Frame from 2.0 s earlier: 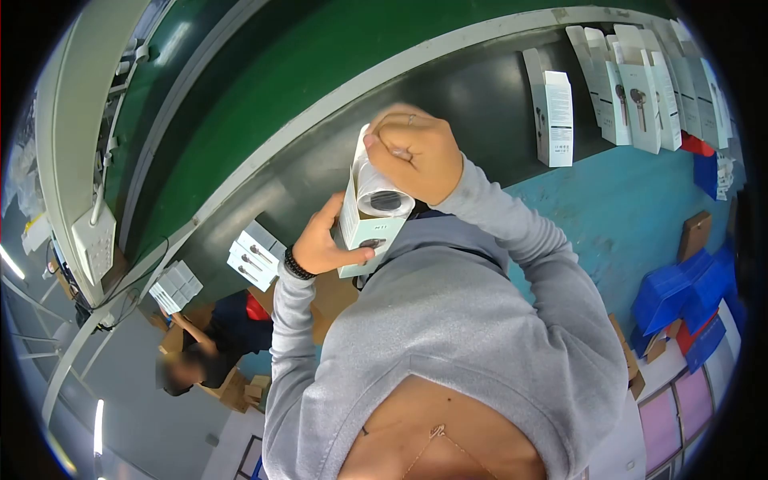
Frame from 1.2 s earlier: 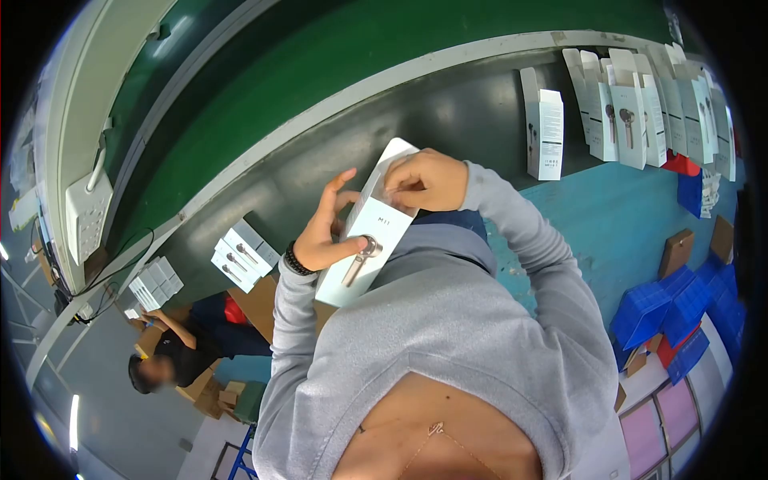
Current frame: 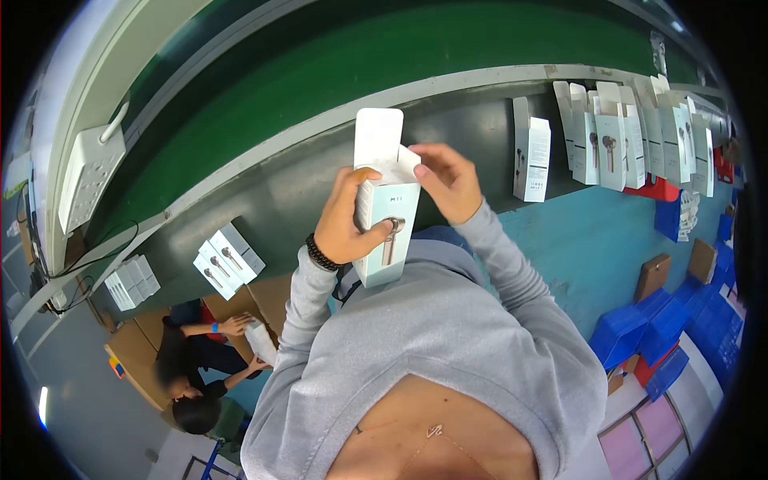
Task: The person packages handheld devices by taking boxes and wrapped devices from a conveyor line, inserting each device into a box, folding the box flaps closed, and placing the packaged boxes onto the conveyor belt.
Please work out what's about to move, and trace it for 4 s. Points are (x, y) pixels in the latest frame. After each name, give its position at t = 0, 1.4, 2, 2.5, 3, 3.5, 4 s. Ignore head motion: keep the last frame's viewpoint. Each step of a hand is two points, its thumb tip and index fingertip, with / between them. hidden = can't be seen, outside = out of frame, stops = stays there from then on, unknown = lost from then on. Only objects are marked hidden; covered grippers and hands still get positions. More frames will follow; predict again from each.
white and mint product box: (384, 216) (379, 240) (377, 239) (370, 235) (275, 220) (253, 241) (253, 241)
white and mint product box: (532, 157) (532, 157) (532, 157) (532, 157) (534, 142) (500, 143) (476, 148)
left hand: (386, 223)/(377, 179) (357, 200)/(353, 188) (356, 199)/(351, 192) (362, 215)/(333, 188) (290, 225)/(252, 209) (417, 183)/(395, 148) (459, 178)/(440, 145)
right hand: (415, 170)/(410, 152) (386, 189)/(374, 182) (391, 188)/(374, 180) (380, 216)/(366, 185) (515, 155)/(556, 138) (497, 156)/(515, 143) (463, 176)/(501, 146)

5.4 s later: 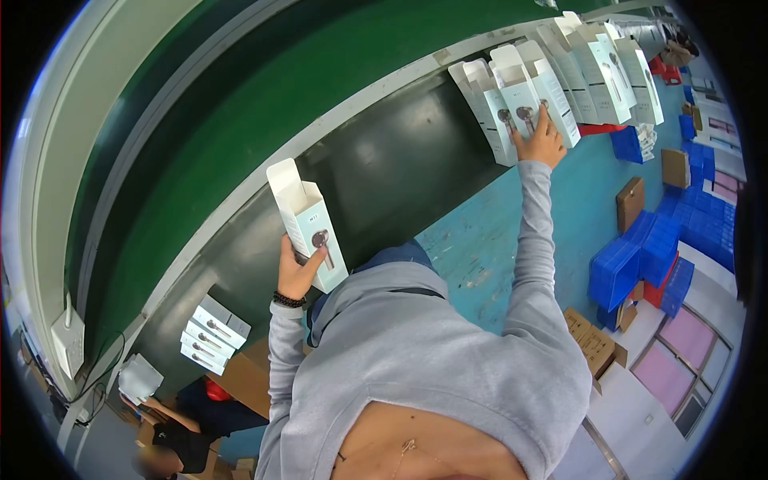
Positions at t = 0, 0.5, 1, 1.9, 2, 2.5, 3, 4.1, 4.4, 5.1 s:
white and mint product box: (313, 236) (306, 237) (300, 236) (302, 202) stops
white and mint product box: (524, 106) (422, 161) (370, 208) (357, 196) (352, 207) (338, 248) (353, 227) (341, 245) (314, 238) (346, 232)
small coiled black cable: hidden hidden (375, 218) (358, 212) (359, 212) (371, 205) (382, 199) hidden hidden (397, 182)
left hand: (323, 248)/(305, 230) (315, 248)/(299, 230) (307, 251)/(294, 235) (380, 239)/(344, 187) (382, 239)/(360, 199) (351, 243)/(331, 203) (351, 261)/(330, 201) (342, 276)/(332, 229) (328, 275)/(308, 230) (352, 259)/(322, 221)
right hand: (514, 132)/(542, 106) (429, 190)/(429, 159) (389, 244)/(394, 198) (362, 237)/(384, 197) (362, 240)/(382, 201) (416, 176)/(414, 175) (411, 189)/(417, 182) (362, 216)/(350, 194) (375, 184)/(382, 166) (402, 182)/(404, 175)

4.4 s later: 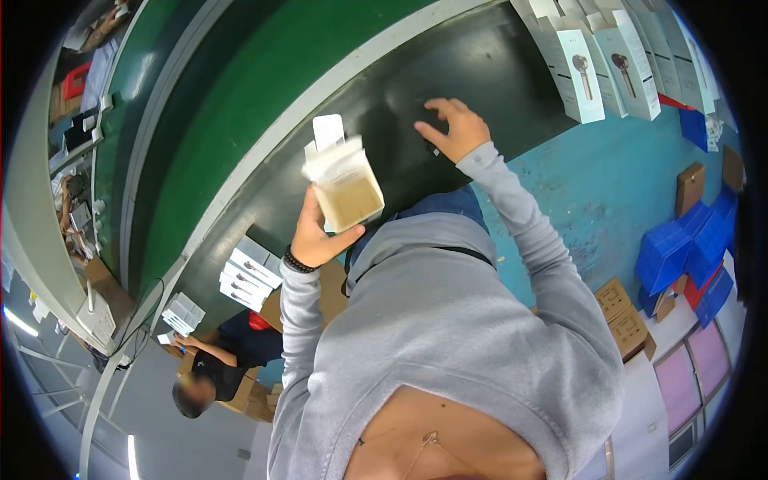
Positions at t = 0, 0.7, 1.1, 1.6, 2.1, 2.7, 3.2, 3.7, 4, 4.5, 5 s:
white and mint product box: (324, 139) (324, 139) (324, 139) (324, 139) (324, 139) (336, 197) (345, 209) (332, 206) (318, 200) (324, 176) (347, 166)
white and mint product box: (346, 188) (382, 183) (381, 172) (388, 156) (418, 123) stops
small coiled black cable: hidden (439, 136) (385, 176) hidden hidden hidden hidden hidden hidden hidden hidden
left hand: (360, 230)/(338, 179) (388, 214)/(355, 169) (395, 213)/(363, 164) (402, 183)/(377, 143) (404, 158)/(374, 129) (347, 186)/(315, 166) (351, 192)/(339, 182) (338, 192)/(321, 179) (314, 186)/(317, 180) (308, 174)/(320, 170) (331, 161)/(333, 154)
right hand: (421, 127)/(430, 106) (445, 137)/(449, 127) (401, 175)/(395, 164) (416, 194)/(432, 125) (425, 172)/(450, 131) (502, 137)/(503, 151) (522, 143)/(503, 152) (522, 145)/(507, 156) (511, 135)/(505, 152) outside outside

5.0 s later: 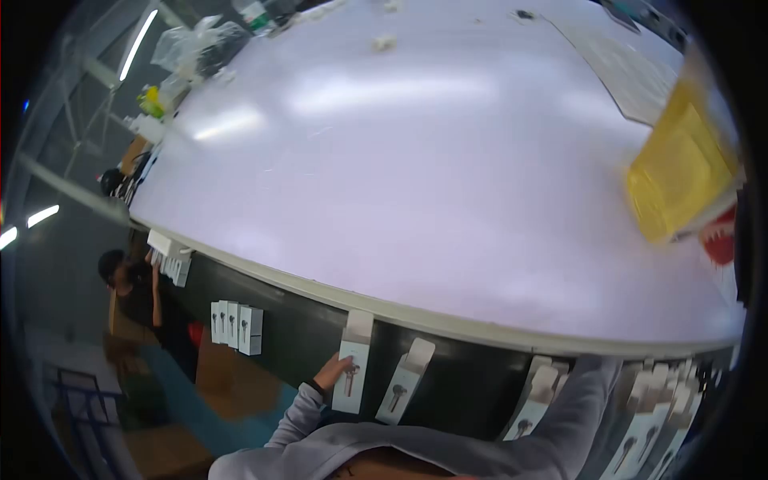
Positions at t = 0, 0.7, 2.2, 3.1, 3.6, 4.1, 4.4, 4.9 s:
white and mint product box: (352, 372) (346, 366) (306, 371) (295, 387) (294, 388) (299, 387) (296, 397) (294, 402)
plastic-wrapped handheld device: (592, 322) (562, 322) (292, 367) hidden hidden (295, 373) hidden hidden
left hand: (349, 356)/(354, 353) (348, 378)/(345, 350) (304, 382)/(312, 353) (297, 389)/(306, 357) (301, 391)/(309, 362) (299, 383)/(306, 360) (297, 391)/(306, 371) (291, 374)/(295, 374)
right hand: (618, 298)/(621, 303) (596, 280)/(600, 292) (307, 370)/(318, 366) (305, 376)/(308, 371) (310, 379)/(309, 351) (338, 377)/(339, 367) (309, 389)/(311, 378) (312, 385)/(316, 378)

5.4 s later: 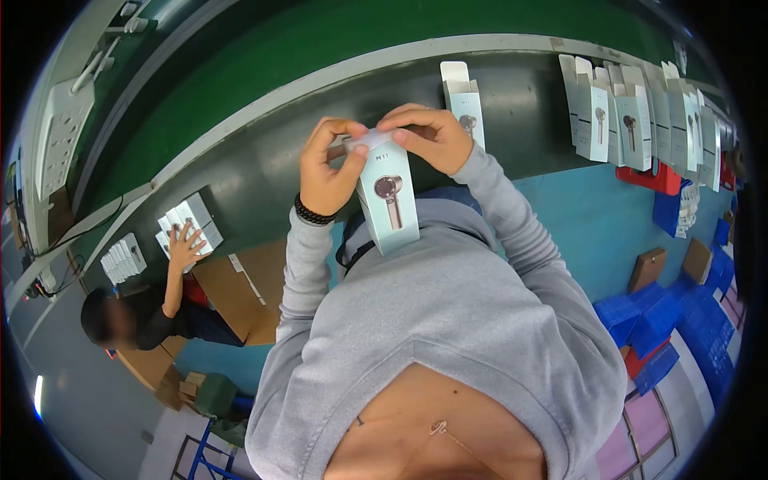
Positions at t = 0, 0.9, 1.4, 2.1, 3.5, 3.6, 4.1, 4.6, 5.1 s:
white and mint product box: (388, 193) (391, 187) (392, 188) (381, 187) (368, 186) (354, 164) (245, 188) (238, 199) (240, 190)
left hand: (363, 147)/(361, 132) (370, 133)/(373, 121) (377, 129)/(377, 122) (363, 131)/(367, 121) (370, 168)/(330, 127) (369, 179)/(320, 131) (256, 191)/(222, 179) (252, 195)/(220, 190) (283, 173)/(247, 199)
right hand: (395, 136)/(381, 129) (398, 129)/(392, 121) (404, 128)/(401, 128) (392, 126)/(397, 123) (385, 143)/(381, 127) (377, 133)/(374, 115) (463, 114)/(469, 97) (523, 136)/(543, 141) (524, 137)/(544, 141)

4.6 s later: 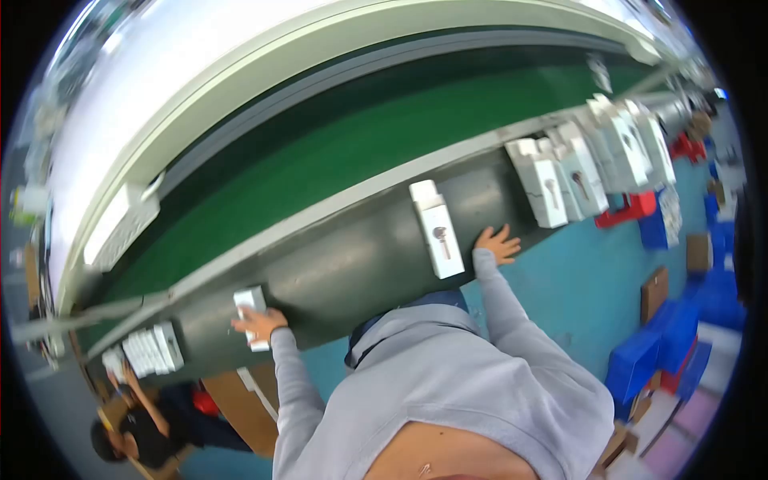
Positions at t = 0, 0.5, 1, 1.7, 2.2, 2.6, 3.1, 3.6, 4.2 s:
white and mint product box: (253, 317) (256, 309) (232, 298) (245, 302) (246, 302) (246, 302) (243, 300) (236, 312) (236, 312)
left hand: (266, 313)/(238, 307) (292, 295)/(261, 317) (248, 298)/(218, 285) (234, 292)/(222, 304) (250, 295)/(222, 302) (249, 295)/(222, 301) (250, 307)/(219, 300) outside outside

